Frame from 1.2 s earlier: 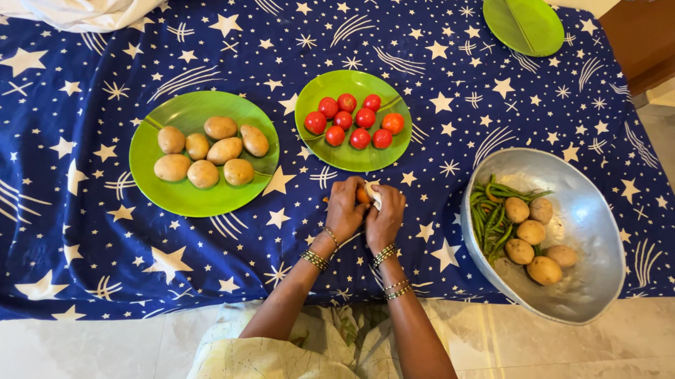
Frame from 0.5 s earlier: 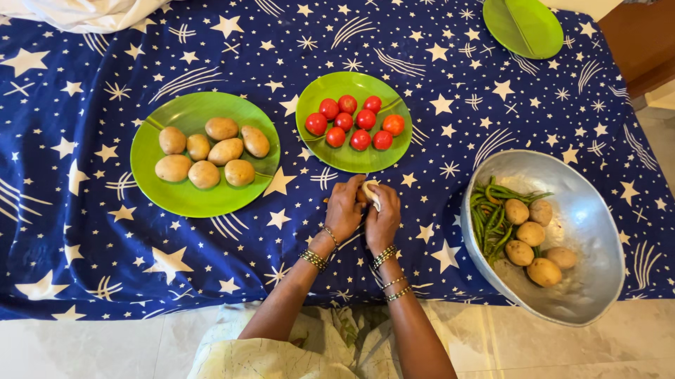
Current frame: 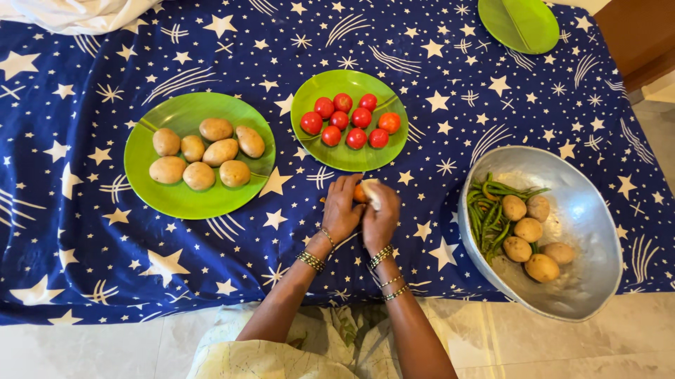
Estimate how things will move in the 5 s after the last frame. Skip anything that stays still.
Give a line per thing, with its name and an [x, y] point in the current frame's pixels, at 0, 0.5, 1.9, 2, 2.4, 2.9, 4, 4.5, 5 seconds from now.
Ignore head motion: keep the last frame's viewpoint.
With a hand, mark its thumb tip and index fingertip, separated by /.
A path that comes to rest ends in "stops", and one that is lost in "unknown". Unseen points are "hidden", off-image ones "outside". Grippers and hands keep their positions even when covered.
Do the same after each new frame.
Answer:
left hand: [360, 206]/[359, 175] [364, 199]/[360, 173] [356, 192]/[353, 174] [358, 193]/[356, 174] [358, 197]/[356, 173] [365, 197]/[352, 180] [362, 199]/[356, 185] stops

